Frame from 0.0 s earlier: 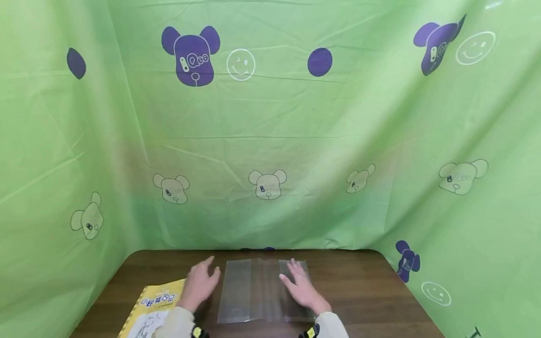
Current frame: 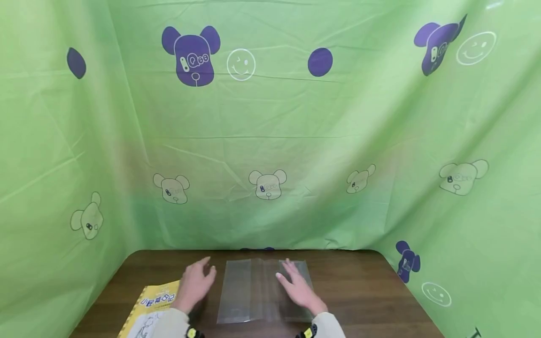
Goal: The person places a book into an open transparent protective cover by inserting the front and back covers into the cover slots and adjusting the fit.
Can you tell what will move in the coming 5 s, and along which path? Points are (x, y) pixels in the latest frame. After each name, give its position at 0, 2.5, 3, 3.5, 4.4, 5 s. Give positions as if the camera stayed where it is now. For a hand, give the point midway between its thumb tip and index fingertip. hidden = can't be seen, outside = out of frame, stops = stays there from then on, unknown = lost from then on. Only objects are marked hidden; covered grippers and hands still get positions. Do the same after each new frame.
yellow paperback book: (154, 313) (147, 310) (154, 310) (171, 305) (212, 294) (243, 285)
right hand: (285, 272) (174, 325) (180, 318) (200, 308) (241, 292) (269, 284)

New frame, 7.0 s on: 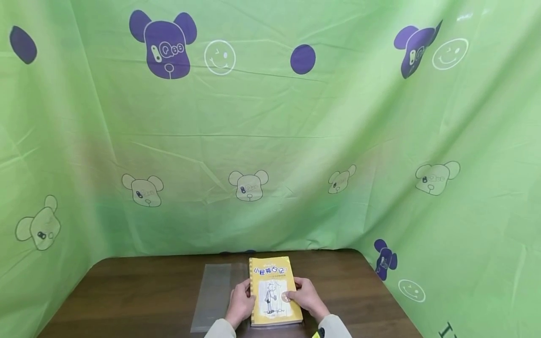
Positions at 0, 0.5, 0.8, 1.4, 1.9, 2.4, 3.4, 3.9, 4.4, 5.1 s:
left hand: (256, 290) (257, 292) (259, 293) (259, 294) (261, 296) (256, 292) (229, 295) stops
right hand: (291, 292) (292, 294) (292, 295) (291, 295) (292, 292) (292, 290) (274, 264) (258, 271) (248, 278) (240, 280)

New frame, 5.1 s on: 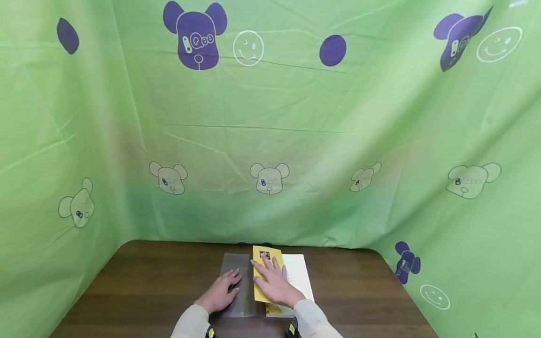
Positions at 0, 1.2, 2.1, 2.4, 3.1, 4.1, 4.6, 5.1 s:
transparent plastic book cover: (243, 284) (234, 283) (233, 281) (232, 281) (230, 279) (226, 279) stops
right hand: (257, 272) (256, 283) (255, 284) (255, 285) (253, 284) (251, 288) (250, 288) (246, 288)

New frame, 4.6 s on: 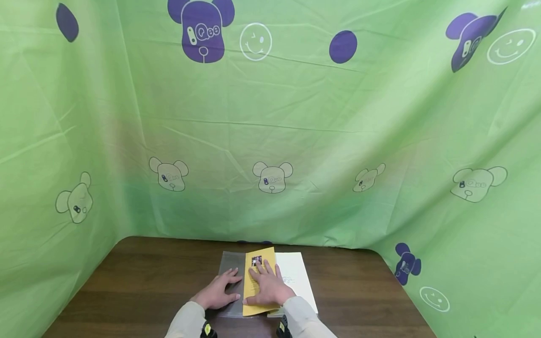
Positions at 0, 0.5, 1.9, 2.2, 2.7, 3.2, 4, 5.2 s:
yellow paperback book: (279, 283) (277, 283) (271, 283) (269, 283) (269, 283) (268, 283) (265, 284) (263, 285)
transparent plastic book cover: (234, 283) (232, 283) (226, 268) (226, 266) (226, 267) (224, 267) (221, 267) (220, 268)
right hand: (251, 288) (247, 288) (254, 284) (265, 284) (268, 282) (266, 283) (260, 289) (258, 290)

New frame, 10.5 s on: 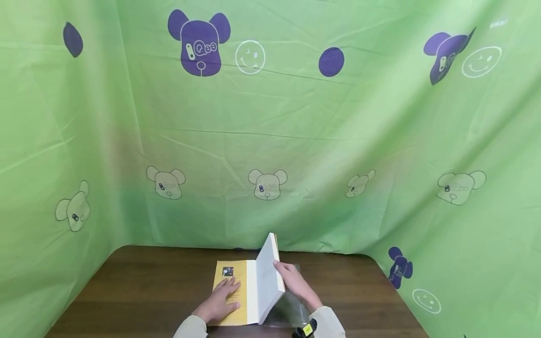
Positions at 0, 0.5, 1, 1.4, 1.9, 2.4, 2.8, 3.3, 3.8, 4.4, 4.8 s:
yellow paperback book: (254, 286) (251, 286) (246, 284) (241, 283) (242, 283) (243, 283) (240, 282) (237, 284) stops
left hand: (243, 298) (243, 297) (232, 268) (224, 259) (225, 256) (226, 256) (223, 257) (216, 261) (232, 256) (257, 259) (256, 258)
right hand: (276, 268) (265, 271) (258, 273) (258, 273) (258, 272) (260, 271) (260, 273) (258, 275) (258, 276) (258, 272) (265, 271)

